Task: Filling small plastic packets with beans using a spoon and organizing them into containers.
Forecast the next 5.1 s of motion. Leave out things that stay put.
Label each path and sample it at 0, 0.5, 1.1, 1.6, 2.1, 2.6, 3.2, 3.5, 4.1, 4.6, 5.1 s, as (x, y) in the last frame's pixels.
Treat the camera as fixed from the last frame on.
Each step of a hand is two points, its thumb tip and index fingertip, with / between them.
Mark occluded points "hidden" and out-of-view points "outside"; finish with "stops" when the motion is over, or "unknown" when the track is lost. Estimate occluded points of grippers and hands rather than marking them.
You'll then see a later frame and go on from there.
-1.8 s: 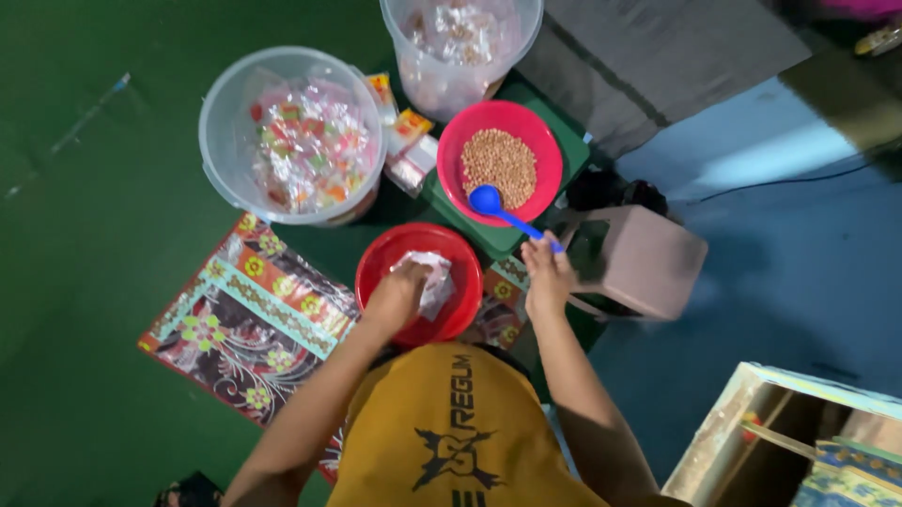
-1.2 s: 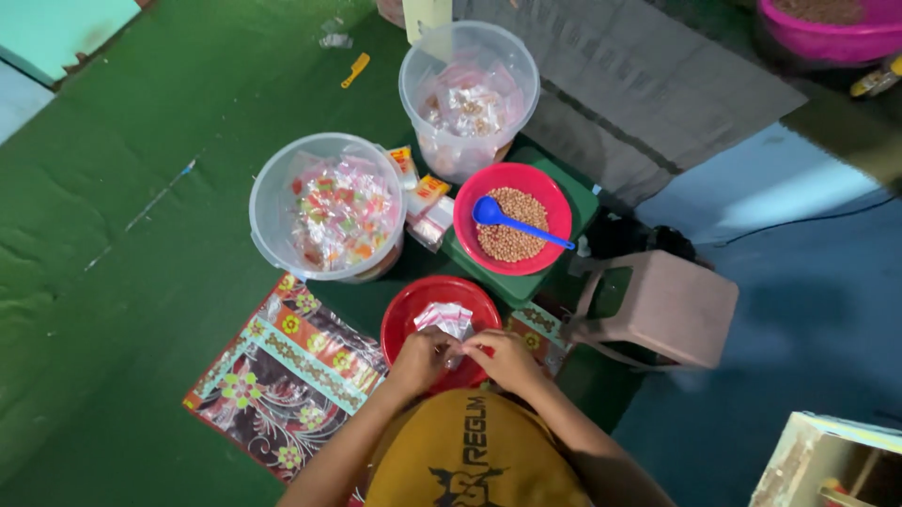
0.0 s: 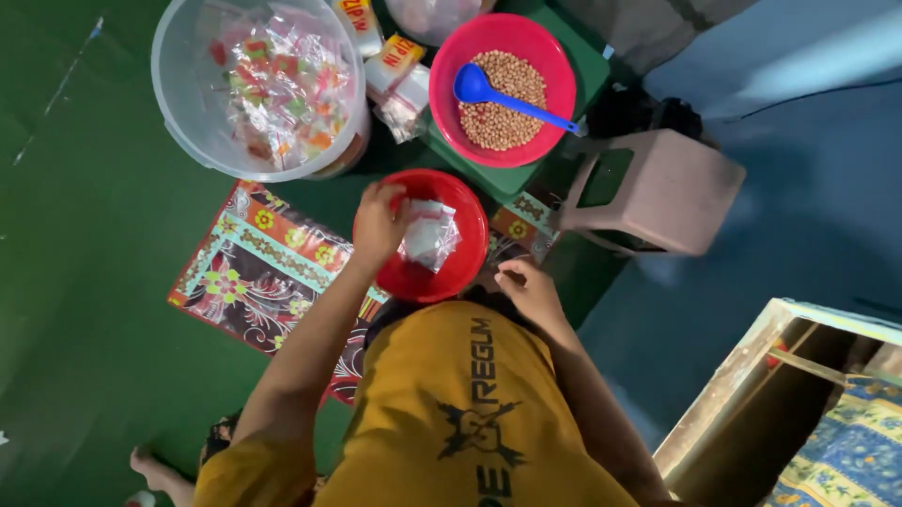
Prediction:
small clear zip packet: (400, 121) (395, 125) (438, 58) hidden hidden hidden hidden hidden hidden hidden hidden
small clear zip packet: hidden hidden hidden hidden (405, 215) (453, 258) (414, 266) (408, 274) (460, 255) (463, 260) (421, 251)
left hand: (406, 200)/(403, 192) (406, 144)/(387, 142) (439, 80)/(428, 81) (414, 226)/(415, 214) (403, 232)/(403, 235) (452, 261)/(451, 256) (425, 267)/(426, 266) (416, 276)/(413, 278) (454, 264)/(449, 264) (449, 274)/(451, 272) (410, 257)/(412, 256)
right hand: (498, 276)/(500, 267) (528, 315)/(535, 304) (513, 293)/(518, 285) (481, 304)/(489, 289) (471, 289)/(474, 276) (465, 256)/(463, 248) (419, 269)/(435, 262) (412, 270)/(416, 261) (468, 261)/(475, 268) (462, 266)/(463, 242) (418, 248)/(431, 235)

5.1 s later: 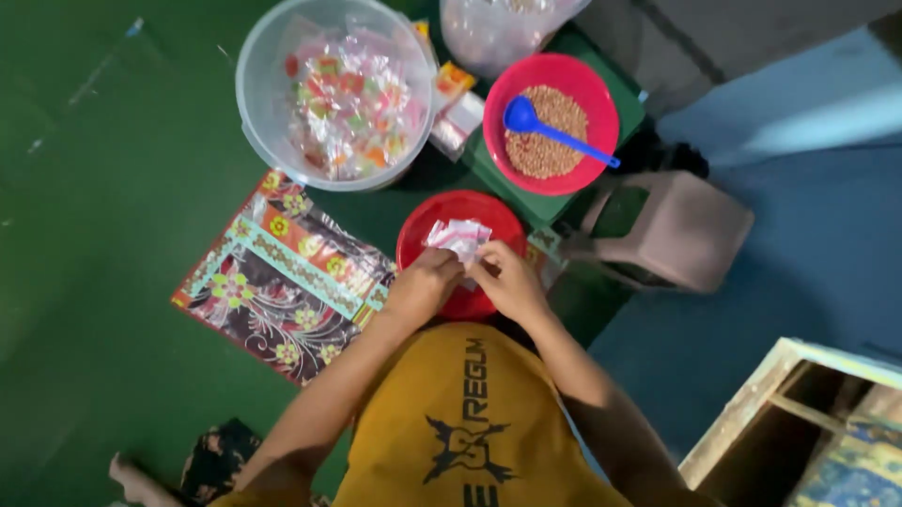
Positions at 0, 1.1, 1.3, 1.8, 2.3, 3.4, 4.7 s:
blue plastic spoon: (554, 134) (544, 121) (538, 125) (560, 161) (583, 191) (561, 192) (556, 143)
small clear zip packet: (469, 269) (471, 301) (469, 301) (460, 273) (471, 234) (473, 236) (506, 126)
left hand: (460, 274)/(462, 273) (474, 311)/(473, 308) (469, 309)/(469, 307) (460, 280)/(459, 277) (467, 237)/(465, 231) (473, 233)/(468, 228) (516, 120)/(508, 118)
right hand: (466, 266)/(477, 254) (570, 124)/(569, 114) (548, 145)/(547, 130) (599, 175)/(590, 168) (632, 215)/(623, 203) (599, 235)/(592, 219) (531, 269)/(538, 258)

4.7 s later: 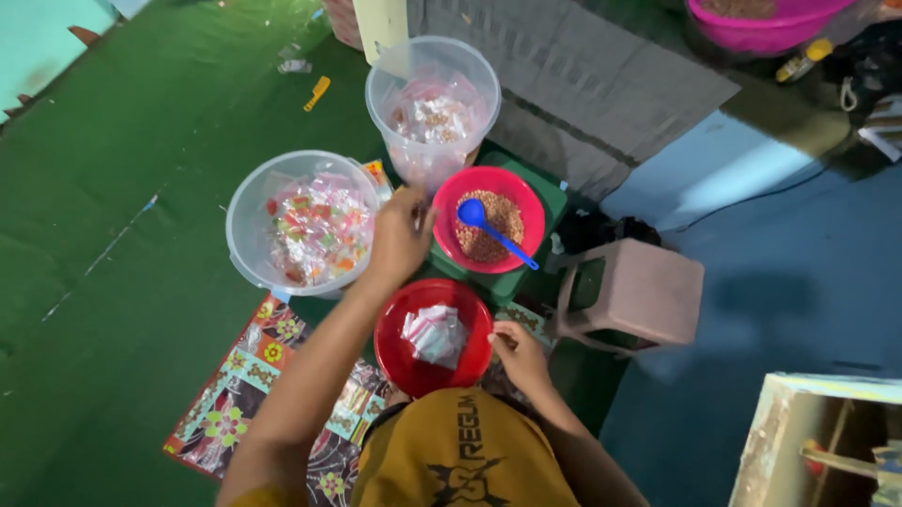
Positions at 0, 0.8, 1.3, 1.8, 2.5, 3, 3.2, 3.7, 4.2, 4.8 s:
small clear zip packet: (427, 215) (408, 268) (406, 247) hidden hidden hidden hidden hidden hidden hidden
small clear zip packet: hidden hidden hidden hidden (427, 325) (425, 328) (428, 331) (455, 332) (454, 338) (418, 363)
left hand: (433, 210)/(427, 209) (405, 277)/(397, 271) (415, 254)/(413, 259) unknown
right hand: (490, 335)/(496, 325) (504, 384)/(507, 376) (544, 415)/(550, 414) (563, 369)/(556, 375) (543, 381)/(541, 373) (431, 341)/(450, 323) (434, 330)/(438, 326) (458, 325)/(460, 316) (455, 337)/(460, 332) (425, 356)/(425, 359)

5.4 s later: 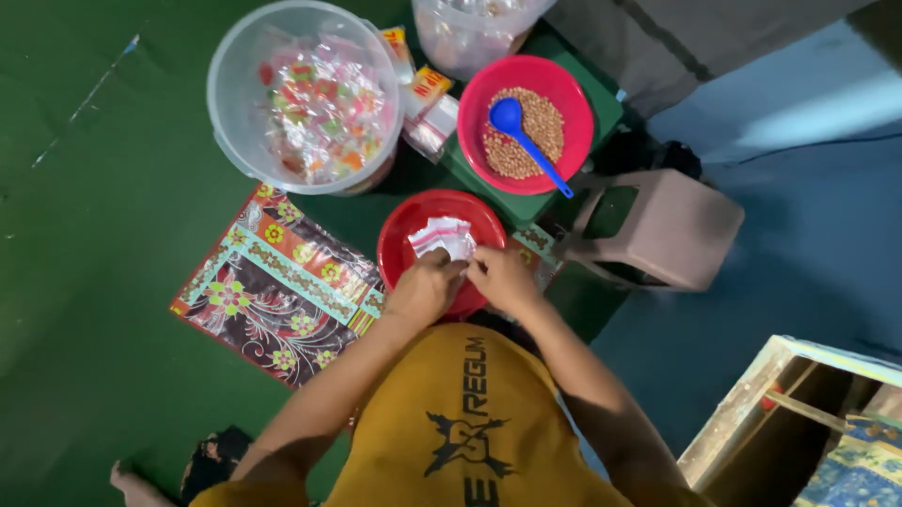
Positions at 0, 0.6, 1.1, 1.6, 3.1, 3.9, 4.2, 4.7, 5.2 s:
blue plastic spoon: (528, 144) (528, 144) (528, 144) (527, 125) (492, 226) (536, 189) (538, 123) stops
small clear zip packet: (464, 266) (470, 259) (445, 262) (441, 268) (455, 221) (453, 221) (453, 246) (466, 275) (480, 67)
left hand: (456, 280)/(463, 269) (468, 251)/(464, 250) (443, 271)/(442, 268) (436, 277)/(435, 275) (461, 221)/(459, 218) (455, 215)/(450, 210) (447, 244)/(454, 241) (466, 272)/(471, 271) (480, 90)/(487, 77)
right hand: (472, 264)/(479, 272) (485, 255)/(488, 247) (534, 205)/(564, 198) (564, 138)/(568, 131) (517, 270)/(511, 258) (563, 234)/(562, 217) (536, 227)/(554, 213) (473, 271)/(472, 266) (539, 252)/(543, 241)

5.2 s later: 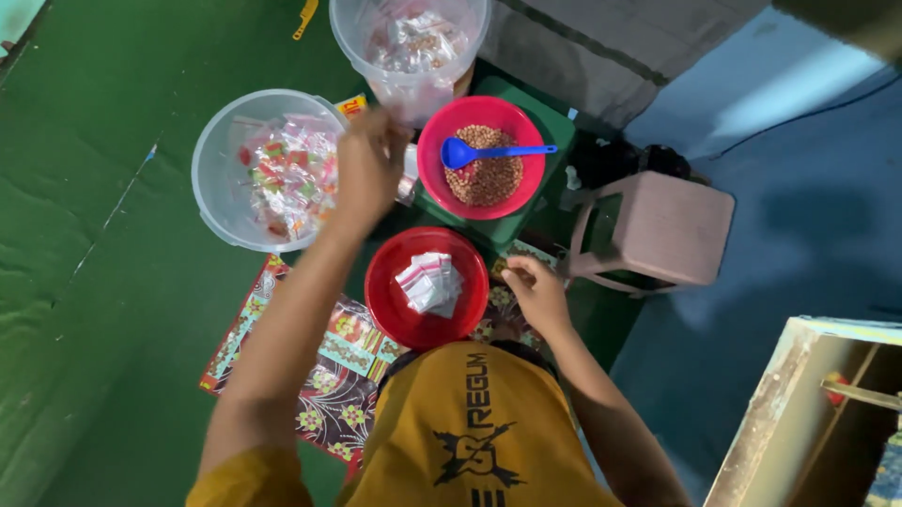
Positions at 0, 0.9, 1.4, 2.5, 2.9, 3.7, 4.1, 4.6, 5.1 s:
small clear zip packet: hidden hidden hidden (431, 279) (433, 292) (465, 283) (454, 303) (412, 316) (427, 314)
left hand: (404, 135)/(406, 124) (415, 288)/(409, 275) (409, 281)/(411, 287) (429, 281)/(427, 275) (428, 304)/(432, 301) (445, 298)/(445, 299) (460, 312)/(458, 308) (419, 322)/(419, 319) (419, 319)/(427, 323)
right hand: (504, 269)/(510, 259) (500, 317)/(502, 310) (471, 323)/(472, 314) (478, 315)/(478, 302) (434, 315)/(429, 287) (476, 286)/(489, 270) (446, 313)/(460, 302) (412, 319)/(421, 306) (432, 316)/(431, 317)

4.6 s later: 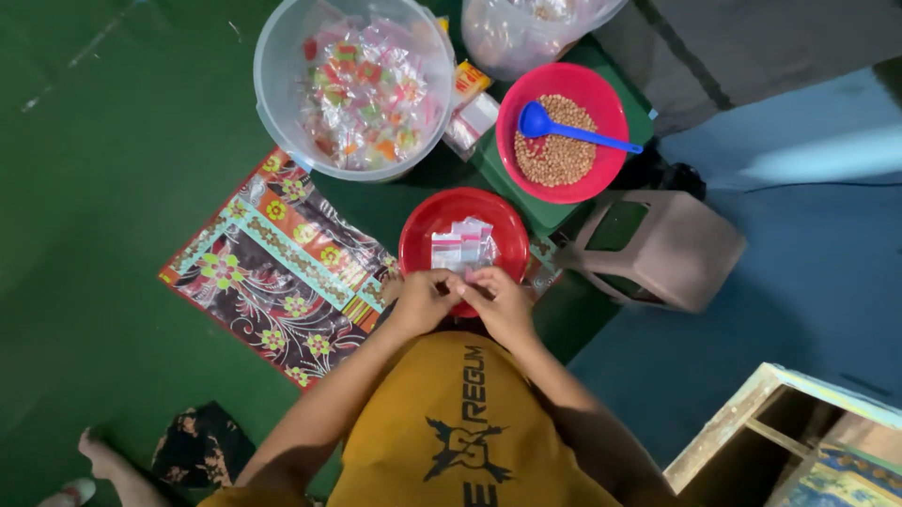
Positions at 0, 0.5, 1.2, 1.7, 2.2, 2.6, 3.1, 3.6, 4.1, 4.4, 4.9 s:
blue plastic spoon: (571, 131) (571, 131) (571, 131) (571, 131) (571, 131) (565, 132) (558, 128) (549, 149) (575, 170) (589, 198) (522, 239)
small clear zip packet: (459, 282) (471, 283) (523, 277) (484, 258) (462, 259) (478, 275) (474, 285) (467, 286) (466, 269) (472, 231) (486, 224)
left hand: (466, 290)/(465, 287) (463, 286)/(470, 292) (513, 300)/(514, 284) (478, 261)/(474, 259) (456, 271)/(454, 268) (473, 288)/(471, 286) (473, 302)/(472, 296) (463, 300)/(464, 293) (457, 280)/(458, 274) (469, 236)/(470, 233) (481, 219)/(481, 222)
right hand: (461, 286)/(469, 274) (476, 286)/(473, 286) (526, 283)/(531, 286) (497, 268)/(502, 256) (580, 180)/(610, 153) (626, 150)/(641, 142) (611, 141)/(611, 133) (574, 174)/(568, 159) (620, 203)/(616, 190) (646, 237)/(641, 221) (549, 295)/(544, 281)

